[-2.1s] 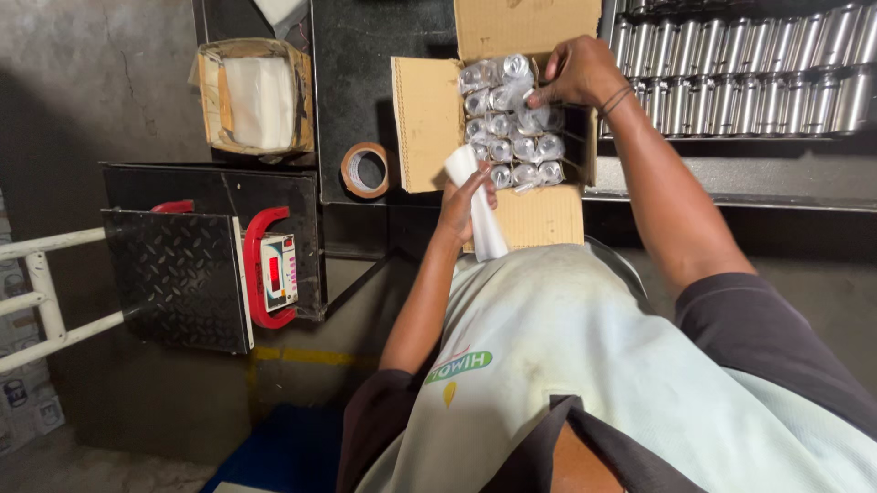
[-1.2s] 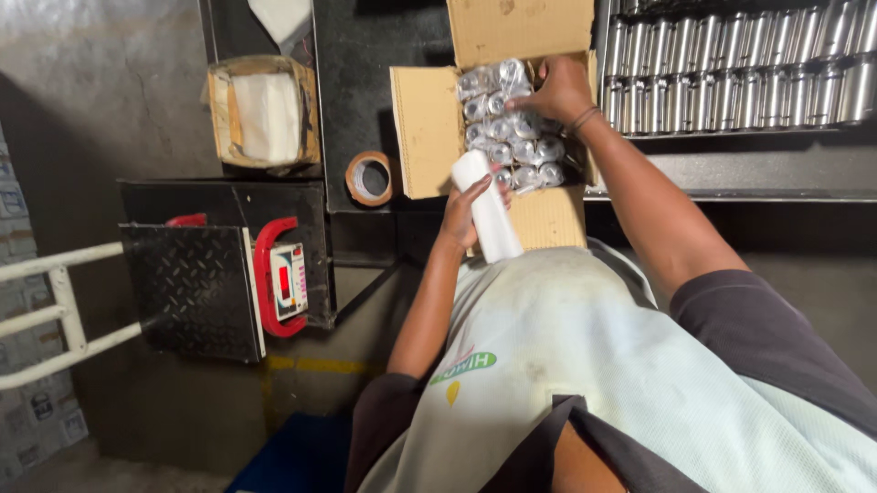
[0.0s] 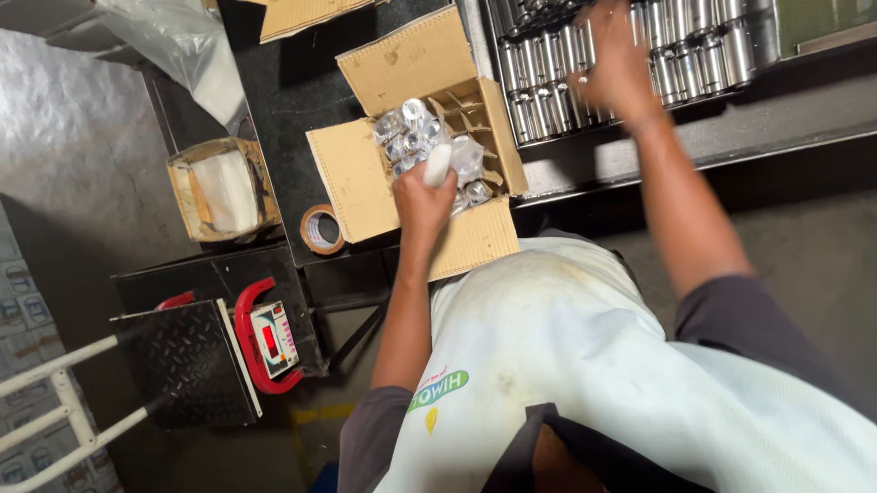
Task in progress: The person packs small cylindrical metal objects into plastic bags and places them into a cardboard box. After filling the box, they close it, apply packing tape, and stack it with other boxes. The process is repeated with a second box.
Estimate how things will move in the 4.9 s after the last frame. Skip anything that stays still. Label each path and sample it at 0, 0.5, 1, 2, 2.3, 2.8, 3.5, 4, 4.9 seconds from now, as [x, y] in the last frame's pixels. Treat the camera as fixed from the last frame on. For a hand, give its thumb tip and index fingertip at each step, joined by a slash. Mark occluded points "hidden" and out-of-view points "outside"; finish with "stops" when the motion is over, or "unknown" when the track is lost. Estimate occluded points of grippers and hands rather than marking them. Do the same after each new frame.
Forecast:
folded bundle of white plastic bags: [437, 167] [443, 185] [484, 197] [431, 221] [411, 232] [419, 244] [425, 239] [431, 230] [449, 209]
shiny metal cylinder: hidden [606, 18] [504, 152] [464, 195] [470, 151] [439, 103] [437, 101] [435, 103] [431, 106]
clear plastic bag: [465, 159] [485, 150] [461, 132] [459, 201] [461, 151] [437, 105] [437, 101] [435, 103] [432, 106]
left hand: [456, 167]/[444, 161] [461, 175]/[457, 184] [484, 198]/[488, 180] [431, 187]/[434, 182] [409, 194]/[417, 198] [419, 207]/[422, 213] [420, 213]/[424, 204] [424, 203]/[433, 195] [427, 181]/[439, 167]
right hand: [562, 77]/outside [579, 53]/outside [528, 150]/[506, 150] [474, 201]/[459, 184] [471, 166]/[470, 145] [430, 109]/[435, 96] [412, 100]/[428, 75] [404, 107]/[405, 102] [453, 175]/[457, 169]

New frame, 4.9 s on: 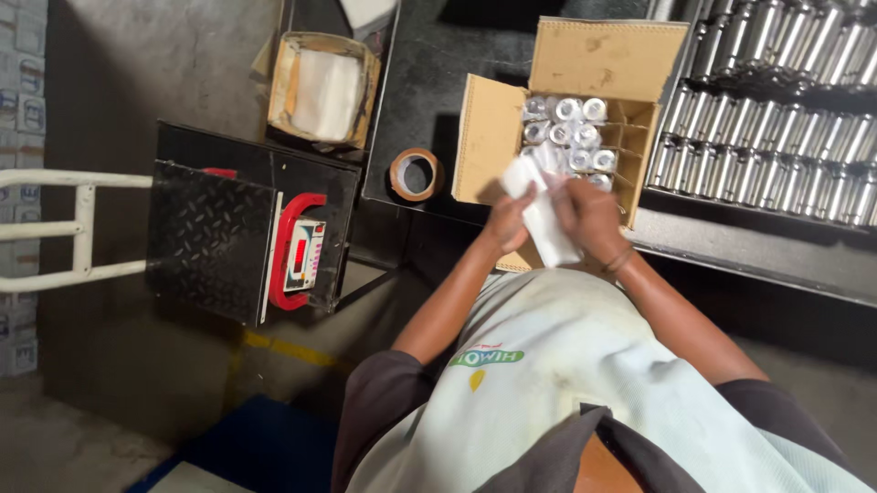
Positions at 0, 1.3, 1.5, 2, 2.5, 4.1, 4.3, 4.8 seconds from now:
folded bundle of white plastic bags: [540, 212] [522, 172] [523, 169] [548, 201] [502, 212] [530, 163] [541, 160] [538, 196]
shiny metal cylinder: hidden [749, 55] [650, 145] [584, 180] [615, 119] [614, 110] stops
clear plastic bag: [551, 171] [542, 139] [555, 141] [576, 186] [613, 116] stops
clear plastic bag: hidden hidden hidden hidden hidden [585, 164] [595, 161] [581, 206]
left hand: [536, 176]/[549, 168] [544, 166]/[533, 170] [546, 168]/[541, 161] [569, 194]/[573, 192] [519, 178]/[520, 180] [545, 171]/[535, 164] [562, 161]/[549, 156] [568, 175]/[570, 177]
right hand: [565, 183]/[569, 179] [727, 49]/[723, 77] [673, 142]/[661, 162] [596, 185]/[594, 169] [618, 123]/[633, 105] unknown

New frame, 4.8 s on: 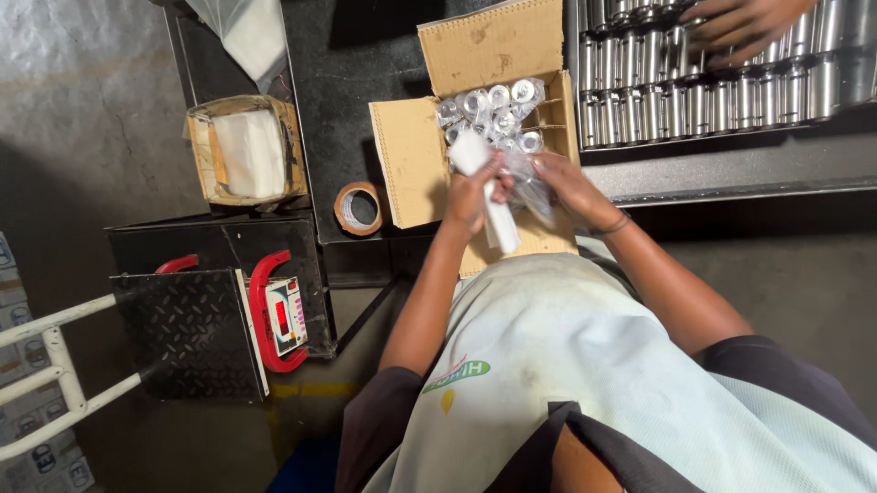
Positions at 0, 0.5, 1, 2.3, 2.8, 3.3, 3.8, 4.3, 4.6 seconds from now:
folded bundle of white plastic bags: [485, 189] [468, 214] [481, 202] [470, 162] [512, 191] [471, 208] [468, 221] stops
shiny metal cylinder: [532, 185] [531, 119] stops
shiny metal cylinder: hidden hidden hidden [621, 1] [520, 152] [565, 178] [558, 193] hidden hidden
clear plastic bag: [529, 186] [530, 118] [527, 116] hidden hidden hidden hidden hidden hidden
clear plastic bag: hidden hidden [488, 183] [505, 134] [496, 136] [551, 184] [558, 195] hidden hidden
left hand: [506, 160]/[510, 160] [480, 181]/[480, 178] [472, 164]/[487, 153] [485, 158]/[473, 152] [523, 196]/[524, 168] [488, 170]/[492, 177] [482, 187]/[477, 189] [465, 190]/[475, 185] [471, 197]/[479, 188]
right hand: [534, 172]/[526, 163] [522, 117]/[539, 98] [520, 138]/[521, 147] outside/[602, 24] [544, 158]/[538, 165] [560, 189]/[548, 180] [560, 212]/[560, 186] [504, 184]/[509, 154] [501, 173]/[507, 149]

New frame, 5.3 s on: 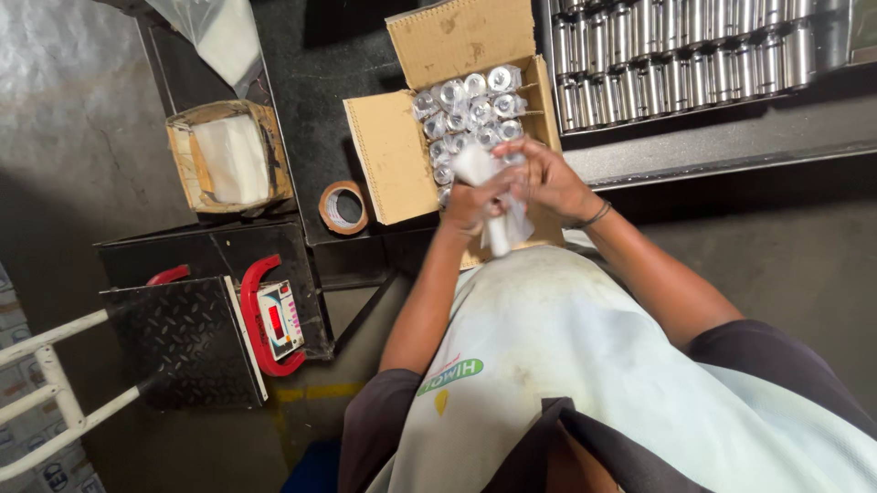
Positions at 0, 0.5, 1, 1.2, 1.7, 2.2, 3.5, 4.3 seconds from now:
folded bundle of white plastic bags: [485, 192] [462, 164] [489, 188] [476, 207] [446, 221] [457, 217] [455, 220] [483, 186]
shiny metal cylinder: hidden [585, 49] [518, 160] [514, 173] [603, 183] [560, 170] hidden [537, 145]
clear plastic bag: [511, 205] [505, 140] [474, 122] [509, 187] [593, 178] [554, 165] hidden [536, 143]
left hand: [502, 171]/[498, 163] [482, 160]/[474, 166] [500, 193]/[503, 173] [497, 180]/[499, 178] [461, 185]/[463, 189] [471, 181]/[473, 184] [455, 191]/[455, 186] [503, 175]/[498, 167]
right hand: [517, 180]/[510, 144] [576, 61]/[591, 80] [525, 169]/[521, 153] [512, 188]/[505, 162] [569, 192]/[586, 170] [565, 178]/[573, 156] [486, 122]/[500, 87] [515, 182]/[510, 147]

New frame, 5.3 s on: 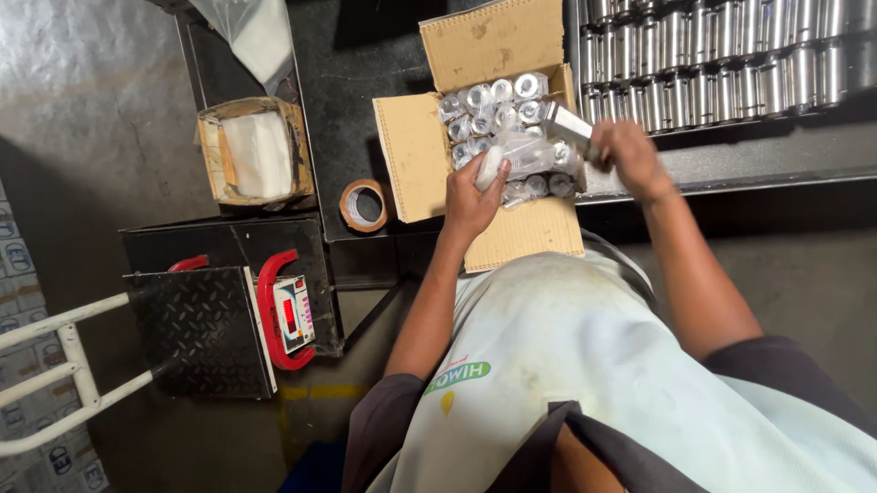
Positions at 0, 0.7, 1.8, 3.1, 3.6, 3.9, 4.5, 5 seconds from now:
folded bundle of white plastic bags: [488, 168] [477, 211] [492, 201] [509, 190] [468, 212] [475, 216] [474, 207] [491, 161]
shiny metal cylinder: hidden hidden hidden [540, 146] [527, 183] [552, 101] stops
clear plastic bag: [526, 153] [551, 125] [556, 129] [556, 129] [556, 129] hidden hidden hidden
clear plastic bag: hidden hidden [515, 162] [497, 120] [521, 180] [550, 101] stops
left hand: [508, 163]/[505, 164] [484, 174]/[487, 176] [482, 166]/[488, 153] [503, 194]/[510, 167] [475, 171]/[480, 183] [483, 177]/[482, 181] [482, 179]/[484, 171] [511, 168]/[506, 160]
right hand: [594, 119]/[574, 144] [557, 135]/[565, 117] [520, 150]/[523, 153] [564, 148]/[544, 173] [542, 161]/[530, 164] [545, 109]/[551, 99] [527, 124]/[530, 98] [530, 180]/[533, 159]

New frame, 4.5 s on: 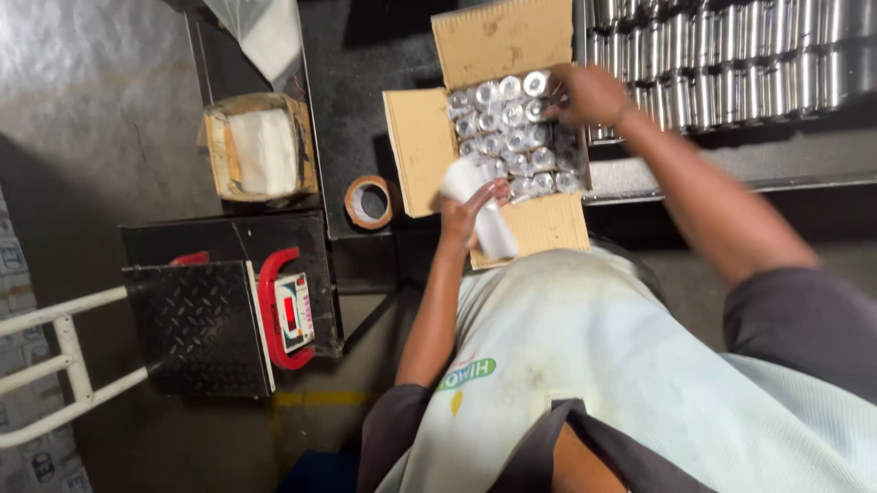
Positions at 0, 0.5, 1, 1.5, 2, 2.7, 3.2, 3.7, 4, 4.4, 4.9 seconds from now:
open cardboard box with dividers: [515, 138] [515, 138] [515, 138] [515, 138] [515, 138] [515, 139] [513, 140] [515, 137] [516, 140] [518, 144] [487, 197]
folded bundle of white plastic bags: [478, 207] [497, 161] [494, 168] [517, 185] [471, 216] [452, 215] [457, 215] [452, 232] [472, 240] [465, 234] [398, 217]
shiny metal cylinder: hidden hidden [666, 101] [544, 166] [560, 80] [572, 81] [572, 81] [571, 82] hidden hidden hidden
clear plastic bag: hidden [526, 180] [529, 149] [537, 173] [558, 81] [572, 81] [572, 81] [571, 82] hidden hidden hidden
left hand: [488, 178]/[489, 171] [517, 168]/[511, 160] [513, 172]/[503, 168] [529, 171]/[534, 163] [488, 185]/[489, 189] [476, 201]/[472, 209] [481, 209]/[475, 210] [467, 232]/[457, 221] [478, 243]/[472, 232] [482, 206]/[476, 209] [440, 208]/[370, 168]
right hand: [533, 125]/[536, 100] [536, 180]/[539, 159] [647, 111]/[672, 119] [552, 173]/[543, 160] [550, 101]/[559, 74] [557, 80]/[595, 52] unknown

